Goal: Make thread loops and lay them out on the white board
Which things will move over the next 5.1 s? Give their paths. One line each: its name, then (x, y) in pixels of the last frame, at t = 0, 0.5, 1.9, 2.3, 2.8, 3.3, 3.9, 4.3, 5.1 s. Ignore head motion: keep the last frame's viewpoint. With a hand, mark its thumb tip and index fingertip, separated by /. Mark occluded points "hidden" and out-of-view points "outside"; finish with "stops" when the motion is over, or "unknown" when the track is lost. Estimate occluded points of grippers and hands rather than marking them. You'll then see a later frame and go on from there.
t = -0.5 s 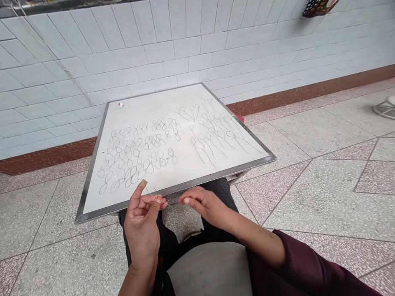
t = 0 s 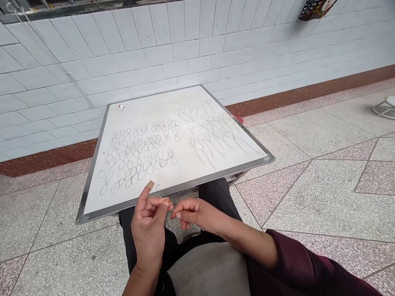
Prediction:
thin thread loop: (169, 205) (172, 203) (181, 201) (180, 203) (182, 204) (184, 211) (182, 209) stops
left hand: (167, 200)/(152, 184) (172, 201)/(155, 184) (180, 201)/(170, 189) (182, 202)/(174, 190) (185, 203)/(179, 189) (186, 208)/(171, 186) (183, 209)/(172, 187) (183, 209)/(174, 188) (180, 209)/(175, 190)
right hand: (173, 216)/(173, 220) (175, 212)/(172, 214) (183, 197)/(180, 191) (184, 198)/(180, 193) (188, 201)/(185, 192) (184, 205)/(181, 209) stops

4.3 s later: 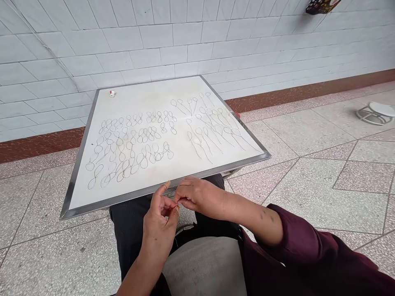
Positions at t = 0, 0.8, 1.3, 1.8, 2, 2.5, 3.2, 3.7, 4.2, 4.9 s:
thin thread loop: (177, 206) (176, 205) (175, 207) (174, 205) (172, 204) (172, 202) (149, 201) (153, 199) (166, 182) (172, 170)
left hand: (179, 206)/(170, 184) (176, 206)/(171, 185) (178, 204)/(169, 187) (175, 202)/(164, 187) (171, 200)/(158, 186) (169, 200)/(156, 185) (144, 196)/(131, 189) (147, 190)/(134, 185) (161, 175)/(155, 170) (162, 171)/(157, 166)
right hand: (178, 200)/(178, 206) (178, 200)/(177, 206) (174, 198)/(173, 203) (171, 190)/(174, 192) (177, 178)/(173, 187) (175, 186)/(170, 188) (166, 212)/(166, 214) (166, 209)/(167, 212) unknown

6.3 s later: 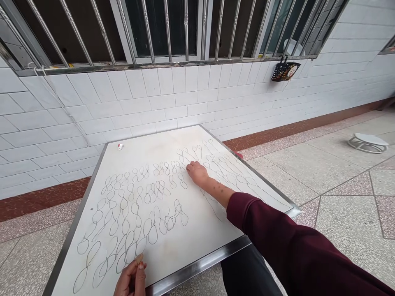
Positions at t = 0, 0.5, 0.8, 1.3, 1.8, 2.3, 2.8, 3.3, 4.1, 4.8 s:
thin thread loop: hidden (184, 171) (185, 170) (181, 244) outside outside outside outside outside outside
right hand: (187, 175)/(188, 171) (183, 175)/(184, 171) (187, 170)/(187, 170) (189, 241)/(185, 246) outside outside outside outside outside outside

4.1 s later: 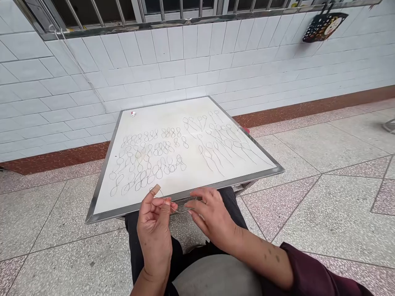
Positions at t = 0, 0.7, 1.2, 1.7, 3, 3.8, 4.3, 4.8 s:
thin thread loop: (170, 201) (173, 201) (172, 205) (187, 208) (192, 207) (193, 214) (192, 212) (191, 210)
left hand: (167, 198)/(156, 187) (172, 199)/(160, 186) (171, 201)/(159, 188) (185, 207)/(169, 189) (191, 207)/(184, 194) stops
right hand: (190, 211)/(188, 210) (184, 220)/(177, 219) (189, 231)/(185, 233) (204, 207)/(197, 204) (197, 196)/(195, 198) (195, 203)/(190, 208) stops

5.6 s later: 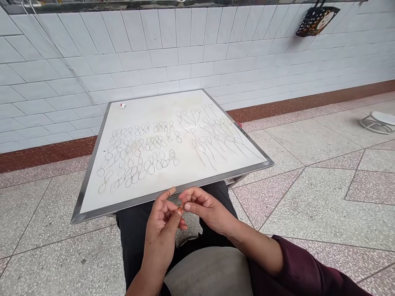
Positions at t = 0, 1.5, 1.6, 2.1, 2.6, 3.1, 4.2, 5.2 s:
right hand: (185, 207)/(181, 200) (178, 204)/(183, 197) (178, 204)/(183, 198) (181, 202)/(182, 199) (180, 205)/(182, 199) (186, 202)/(180, 203) (184, 206)/(182, 212) (185, 206)/(181, 207)

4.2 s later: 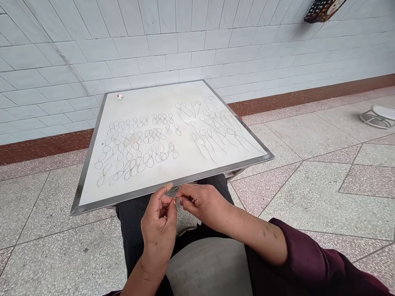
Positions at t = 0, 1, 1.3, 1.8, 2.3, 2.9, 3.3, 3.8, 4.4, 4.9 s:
thin thread loop: (177, 198) (176, 199) (174, 198) (177, 197) (177, 197) (182, 199) (181, 197) (182, 196) (160, 185) (156, 184)
left hand: (176, 200)/(170, 186) (173, 198)/(166, 186) (171, 198)/(163, 185) (175, 196)/(166, 181) (175, 197)/(163, 183) (184, 200)/(170, 183) (183, 199)/(174, 184) (184, 197)/(175, 185) (164, 189)/(150, 180) (160, 186)/(145, 180)
right hand: (183, 199)/(181, 204) (185, 198)/(180, 200) (179, 197)/(181, 196) (177, 197)/(181, 200) (178, 195)/(182, 198) (178, 190)/(178, 195) (180, 188)/(178, 193) (177, 185)/(174, 189) (166, 206)/(170, 206) (168, 204)/(161, 208)

